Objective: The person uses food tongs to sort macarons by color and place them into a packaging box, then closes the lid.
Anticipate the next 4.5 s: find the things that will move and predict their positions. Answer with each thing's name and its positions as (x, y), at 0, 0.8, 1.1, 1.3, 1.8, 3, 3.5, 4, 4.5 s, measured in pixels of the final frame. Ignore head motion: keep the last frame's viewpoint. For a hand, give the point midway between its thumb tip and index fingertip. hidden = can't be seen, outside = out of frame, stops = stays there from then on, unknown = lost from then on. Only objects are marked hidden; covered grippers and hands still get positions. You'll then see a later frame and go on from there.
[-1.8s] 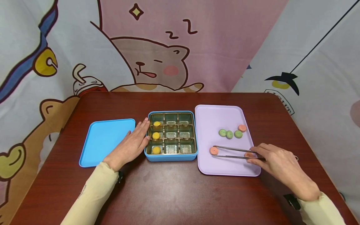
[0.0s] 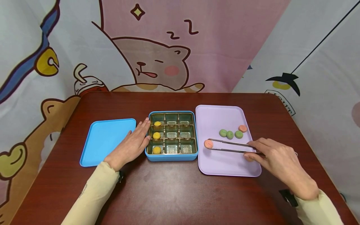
metal food tongs: (236, 148) (226, 144) (221, 142) (218, 142) (211, 142) (198, 143) (197, 143) (199, 143) (215, 140)
pink macaron: (209, 144) (199, 141) (194, 141) (191, 140) (184, 142) (172, 146) (172, 145) (173, 150) (173, 150)
right hand: (252, 153) (242, 147) (238, 145) (235, 145) (226, 144) (212, 144) (210, 144) (213, 145) (229, 143)

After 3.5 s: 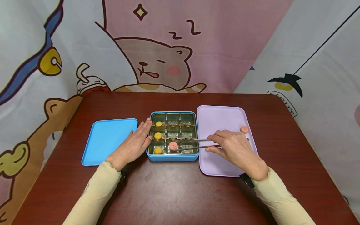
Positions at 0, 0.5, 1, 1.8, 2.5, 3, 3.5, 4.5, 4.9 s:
metal food tongs: (199, 144) (200, 144) (216, 140) (244, 137) (264, 138) (269, 138) (271, 138) (267, 137) (267, 137)
right hand: (212, 145) (214, 145) (230, 144) (260, 146) (281, 148) (287, 146) (289, 146) (280, 142) (282, 144)

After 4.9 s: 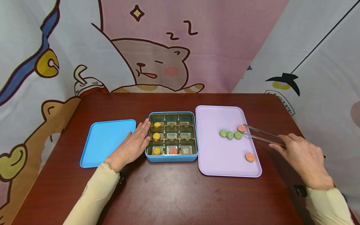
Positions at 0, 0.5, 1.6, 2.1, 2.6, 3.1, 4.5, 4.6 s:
metal food tongs: (265, 136) (265, 137) (256, 135) (246, 136) (236, 136) (226, 134) (197, 130) (195, 130)
pink macaron: (241, 129) (241, 129) (232, 127) (221, 128) (211, 128) (200, 129) (172, 129) (172, 130)
right hand: (280, 143) (281, 144) (272, 143) (260, 143) (253, 142) (242, 140) (211, 133) (209, 132)

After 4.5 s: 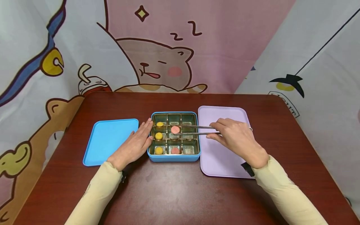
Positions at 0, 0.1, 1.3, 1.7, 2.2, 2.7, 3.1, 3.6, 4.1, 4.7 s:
metal food tongs: (199, 130) (198, 130) (191, 129) (196, 129) (211, 133) (233, 138) (246, 142) (260, 146) (275, 155) (282, 164)
right hand: (213, 133) (212, 132) (206, 132) (211, 132) (226, 139) (248, 145) (264, 152) (279, 157) (294, 166) (301, 175)

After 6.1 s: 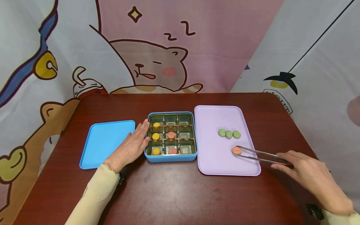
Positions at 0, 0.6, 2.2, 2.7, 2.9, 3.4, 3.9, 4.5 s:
metal food tongs: (263, 157) (263, 157) (241, 140) (231, 134) (226, 132) (218, 128) (208, 123) (201, 119)
pink macaron: (237, 151) (236, 151) (216, 135) (205, 130) (200, 127) (192, 124) (183, 120) (177, 118)
right hand: (281, 164) (281, 165) (257, 146) (246, 140) (242, 138) (232, 132) (222, 127) (216, 121)

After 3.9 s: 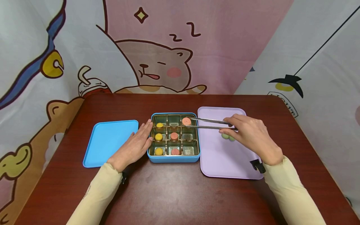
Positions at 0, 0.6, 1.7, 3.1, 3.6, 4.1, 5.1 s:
metal food tongs: (212, 124) (204, 120) (194, 120) (217, 126) (217, 128) (200, 122) (190, 119)
pink macaron: (186, 121) (180, 119) (173, 120) (175, 123) stops
right hand: (226, 129) (220, 123) (207, 122) (231, 131) (230, 133) (215, 125) (203, 120)

